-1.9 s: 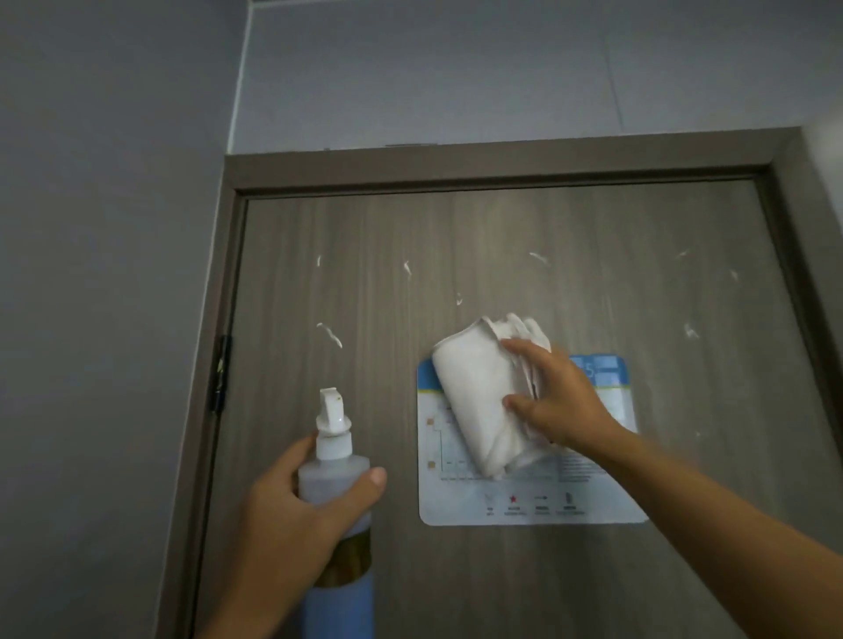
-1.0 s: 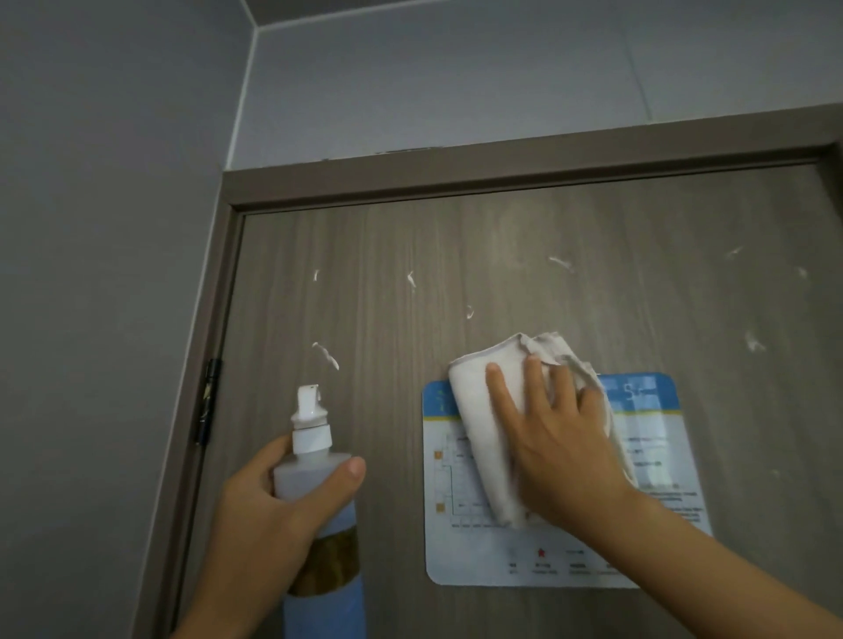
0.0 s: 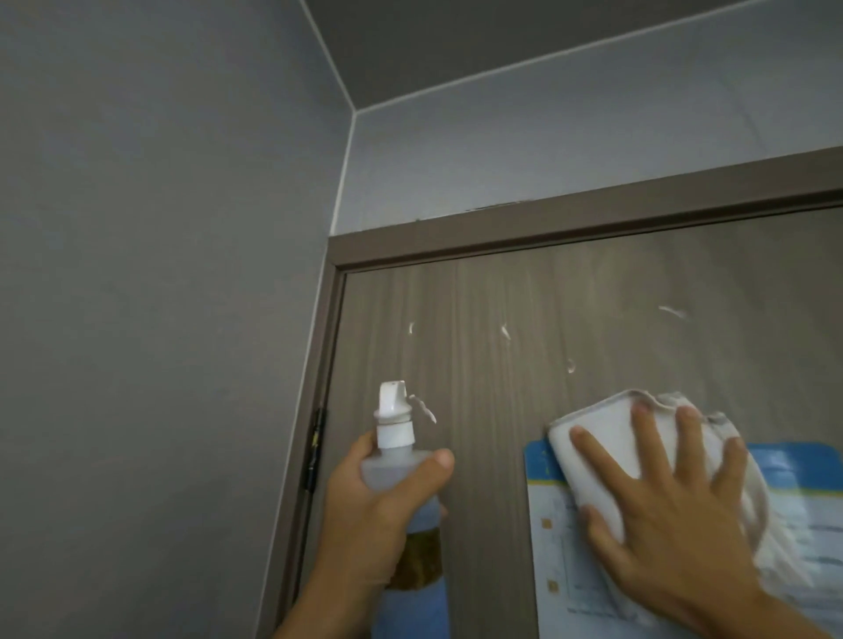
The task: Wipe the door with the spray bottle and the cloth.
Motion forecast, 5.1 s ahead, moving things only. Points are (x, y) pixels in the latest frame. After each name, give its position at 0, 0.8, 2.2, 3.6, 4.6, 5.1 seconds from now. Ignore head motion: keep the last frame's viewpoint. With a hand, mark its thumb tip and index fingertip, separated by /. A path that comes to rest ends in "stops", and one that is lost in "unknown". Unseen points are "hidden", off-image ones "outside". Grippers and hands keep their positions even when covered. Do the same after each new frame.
spray bottle with blue liquid: (406, 527) (388, 459) (491, 514) (342, 556) (263, 438) (318, 422)
white cloth: (659, 487) (669, 494) (664, 498) (667, 499) (456, 312) (444, 309)
left hand: (463, 463)/(427, 445) (412, 377)/(406, 372) (525, 443)/(519, 417) (387, 481)/(375, 459) (291, 465)/(327, 399) (367, 371)/(353, 362)
right hand: (585, 514)/(583, 443) (582, 521)/(606, 441) (582, 524)/(607, 436) (607, 518)/(620, 442) (430, 330)/(408, 303) (399, 326)/(397, 294)

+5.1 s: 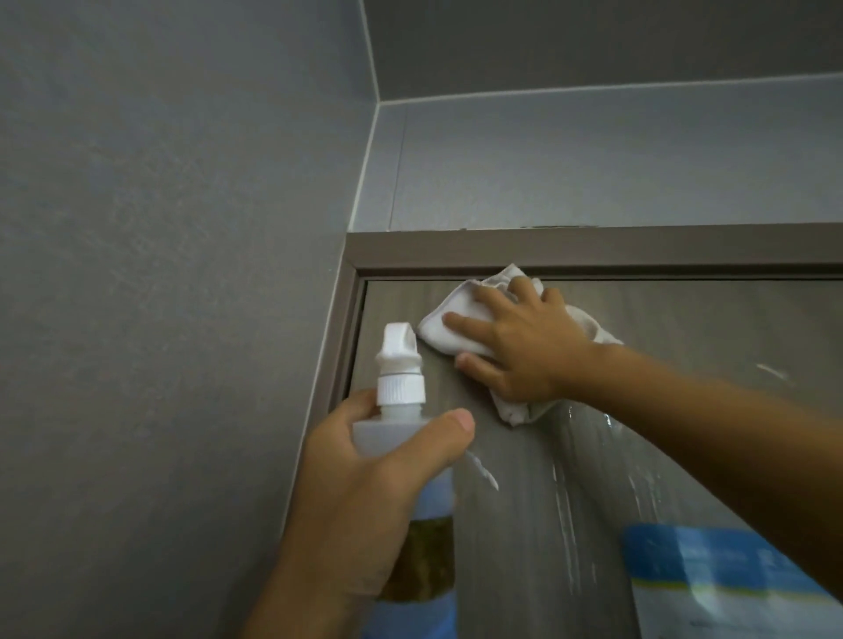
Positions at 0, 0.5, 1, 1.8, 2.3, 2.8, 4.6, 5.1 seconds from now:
spray bottle with blue liquid: (404, 507) (375, 518) (373, 498) (362, 497) (345, 508) (337, 519) hidden hidden
white cloth: (514, 340) (509, 330) (510, 333) (484, 356) (438, 320) (484, 330) (577, 339) (607, 327)
left hand: (500, 429)/(450, 409) (455, 490)/(429, 420) (459, 507)/(426, 437) (449, 486)/(414, 423) (423, 465)/(388, 413) (415, 492)/(383, 441) unknown
right hand: (458, 355)/(444, 313) (454, 333)/(444, 304) (459, 318)/(465, 300) (438, 367)/(428, 335) (386, 318)/(393, 299) (452, 341)/(437, 316) (529, 327)/(533, 301) (566, 322)/(566, 294)

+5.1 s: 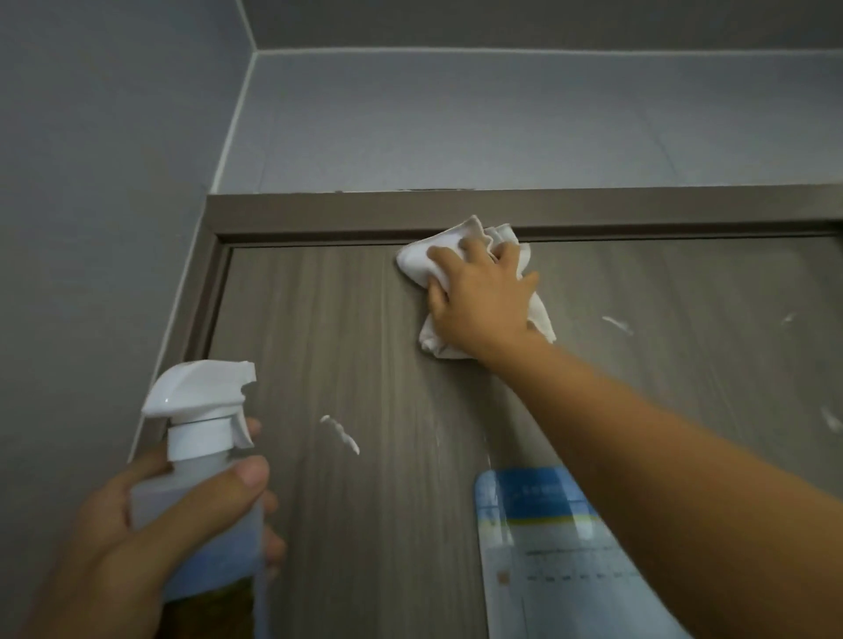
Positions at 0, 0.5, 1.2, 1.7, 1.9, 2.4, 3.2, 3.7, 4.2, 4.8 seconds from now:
spray bottle with blue liquid: hidden (231, 576) (263, 614) (262, 632) (192, 614) (146, 615) (140, 575) (152, 574) (114, 570) (121, 588)
white cloth: (474, 287) (460, 316) (450, 335) (450, 337) (430, 389) (395, 384) (370, 482) (381, 326) (332, 344) (295, 340)
right hand: (435, 283)/(437, 256) (415, 312)/(420, 279) (409, 340)/(408, 308) (407, 346)/(404, 306) (375, 411)/(368, 361) (339, 392)/(344, 354) (326, 511)/(321, 456) (324, 335)/(337, 302) (277, 350)/(289, 316) (274, 388)/(249, 319)

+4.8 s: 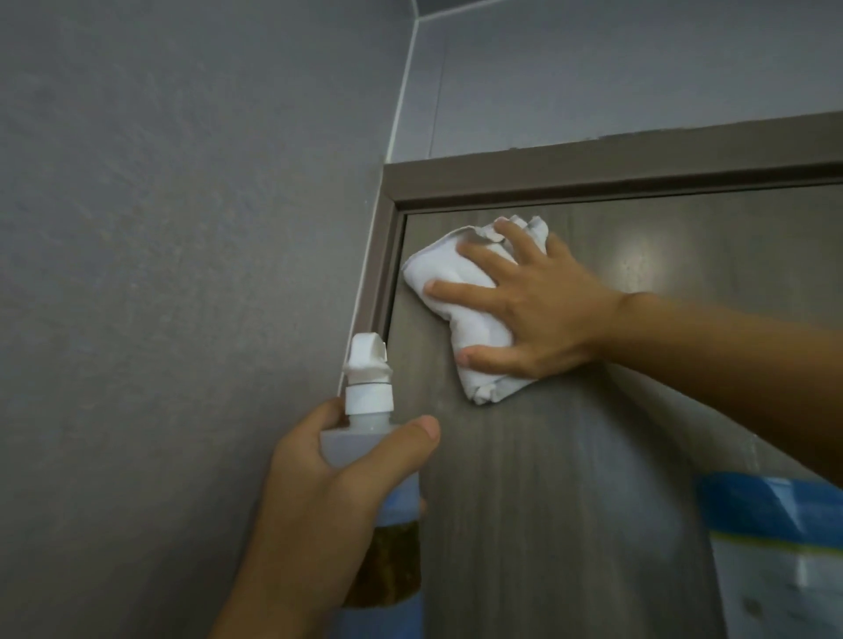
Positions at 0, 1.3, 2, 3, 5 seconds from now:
spray bottle with blue liquid: (374, 520) (375, 525) (591, 562) outside hidden
white cloth: (481, 303) (496, 299) (716, 252) (773, 253) (723, 276)
left hand: (441, 441)/(416, 419) (443, 433)/(418, 413) (774, 582)/(573, 403) outside unknown
right hand: (463, 351)/(433, 281) (449, 307)/(469, 252) (641, 266)/(693, 198) (703, 275)/(734, 195) (679, 296)/(705, 235)

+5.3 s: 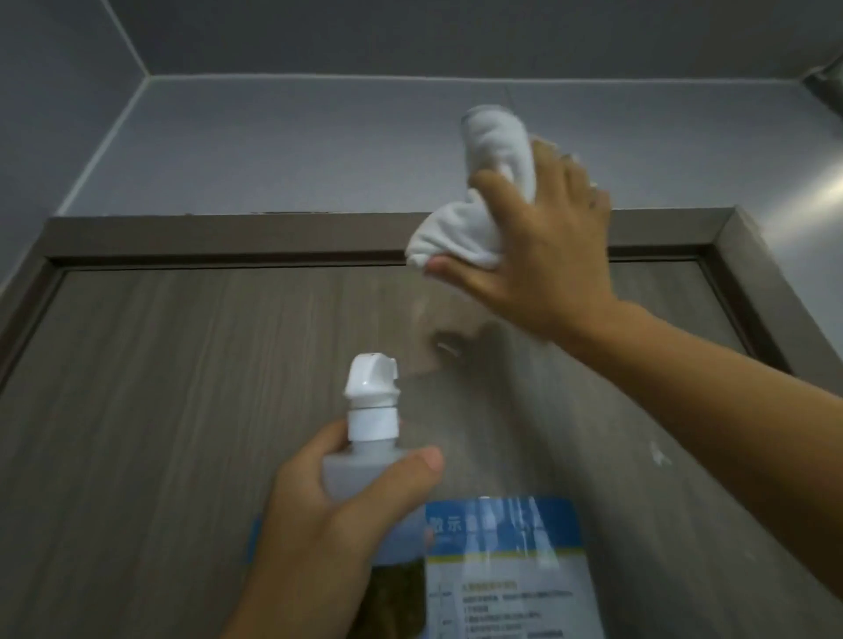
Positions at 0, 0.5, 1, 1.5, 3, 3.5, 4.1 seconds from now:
spray bottle with blue liquid: (377, 527) (450, 505) (536, 561) (757, 537) (360, 554) (322, 561) (342, 561)
white cloth: (494, 217) (678, 278) (688, 303) (819, 205) (492, 350) (466, 355) (473, 401)
left hand: (458, 466)/(425, 431) (522, 419)/(475, 424) (615, 461)/(566, 454) (808, 413)/(750, 419) (396, 457)/(387, 463) (357, 513)/(370, 460) (373, 468)/(369, 470)
right hand: (428, 254)/(480, 188) (607, 320)/(655, 250) (607, 341)/(663, 265) (732, 233)/(791, 161) (434, 402)/(464, 317) (426, 385)/(443, 300) (455, 483)/(441, 353)

